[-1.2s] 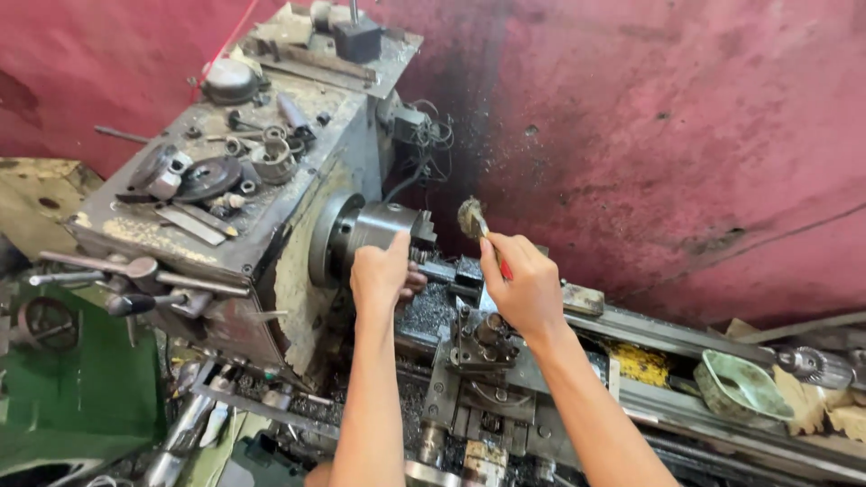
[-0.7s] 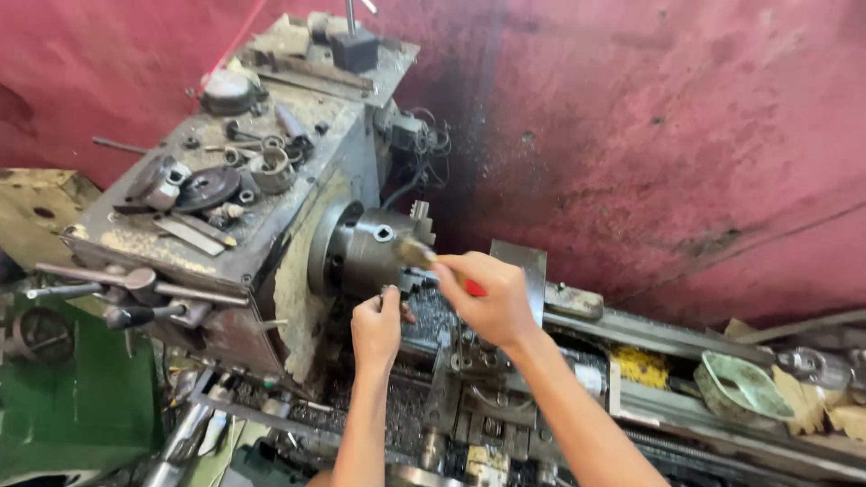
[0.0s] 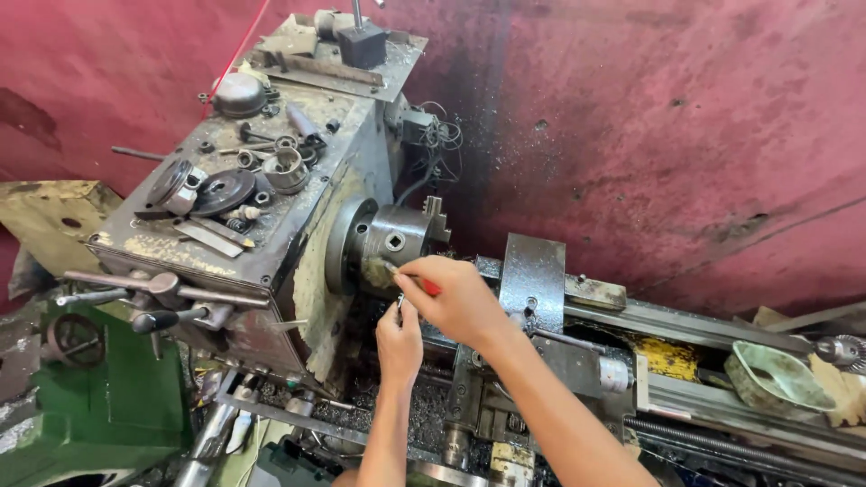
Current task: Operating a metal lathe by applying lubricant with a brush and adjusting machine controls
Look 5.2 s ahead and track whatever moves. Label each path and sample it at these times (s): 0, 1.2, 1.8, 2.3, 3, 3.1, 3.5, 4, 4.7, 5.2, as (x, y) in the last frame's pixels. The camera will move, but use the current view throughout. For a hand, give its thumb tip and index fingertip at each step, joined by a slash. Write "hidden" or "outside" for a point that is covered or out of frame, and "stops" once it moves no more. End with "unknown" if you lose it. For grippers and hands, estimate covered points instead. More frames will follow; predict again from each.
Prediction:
red-handled paintbrush: (403, 277) (405, 228) (470, 205) (513, 251) (464, 260) (476, 250) (502, 242) (503, 241) (503, 248) (433, 229)
round steel lathe chuck: (398, 245) (398, 245) (398, 245) (398, 245) (403, 249) (402, 252) (399, 250) (397, 254) (384, 262) (384, 262)
left hand: (408, 301)/(421, 318) (409, 300)/(421, 318) (410, 300)/(423, 321) (402, 239)/(388, 257) (407, 180)/(409, 161) (420, 183)/(423, 178) (442, 185)/(427, 202) (437, 191)/(425, 203) (410, 323)/(409, 306) (411, 337)/(408, 316)
right hand: (401, 281)/(396, 276) (410, 226)/(407, 227) (476, 200)/(470, 202) (521, 250)/(517, 250) (466, 256)/(460, 264) (477, 251)/(474, 253) (491, 260)/(497, 269) (492, 257)/(497, 270) (491, 265)/(500, 275) (433, 239)/(438, 225)

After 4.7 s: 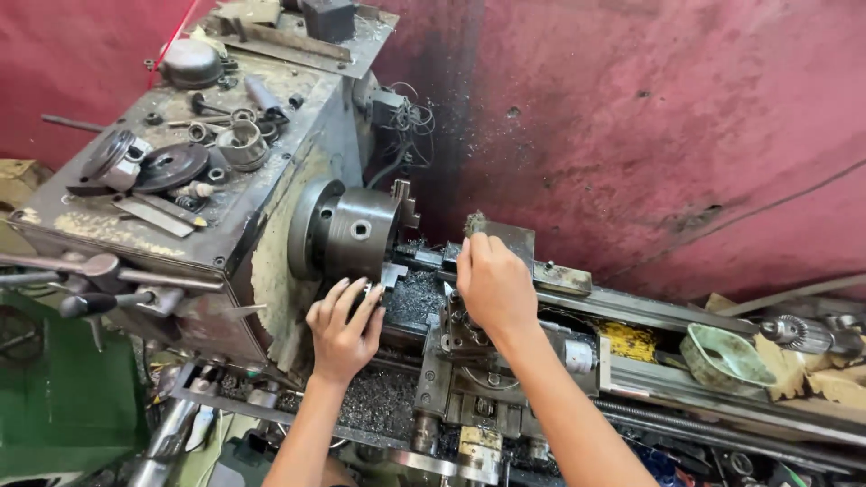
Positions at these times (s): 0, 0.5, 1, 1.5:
red-handled paintbrush: (476, 230) (405, 208) (330, 221) (342, 180)
left hand: (381, 307)/(380, 289) (382, 321)/(379, 300) (385, 304)/(375, 307) (386, 297)/(372, 306)
right hand: (464, 247)/(473, 258) (405, 219)/(410, 204) (328, 227)/(325, 218) (343, 186)/(338, 175)

